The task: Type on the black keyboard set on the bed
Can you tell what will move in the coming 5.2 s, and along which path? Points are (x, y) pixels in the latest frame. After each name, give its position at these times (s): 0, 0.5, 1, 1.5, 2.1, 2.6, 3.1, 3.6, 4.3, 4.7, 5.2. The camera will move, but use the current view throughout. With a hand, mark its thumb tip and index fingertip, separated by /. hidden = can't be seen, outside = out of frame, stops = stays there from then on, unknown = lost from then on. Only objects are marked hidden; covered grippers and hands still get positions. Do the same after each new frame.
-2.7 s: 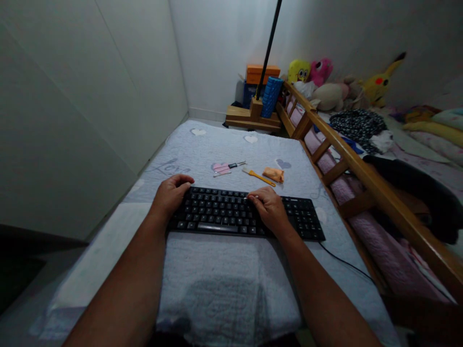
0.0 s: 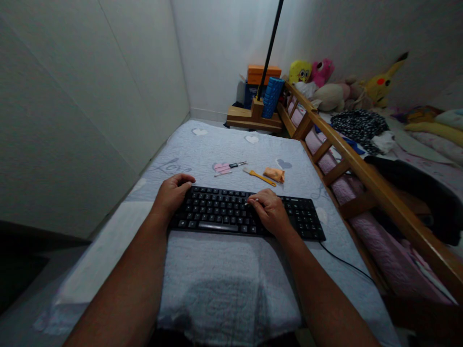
small cotton swab: (252, 201) (249, 202) (249, 199) (248, 194) (242, 195) (241, 198) (242, 197) (242, 199) stops
right hand: (250, 200)/(247, 203) (248, 201)/(243, 204) (248, 198)/(243, 199) (246, 193)/(243, 196) (242, 194)/(238, 196) (241, 197)/(237, 199) (241, 196)/(237, 198) (240, 199)/(237, 202) (245, 197)/(242, 202) (247, 197)/(244, 202) (244, 198)/(240, 202)

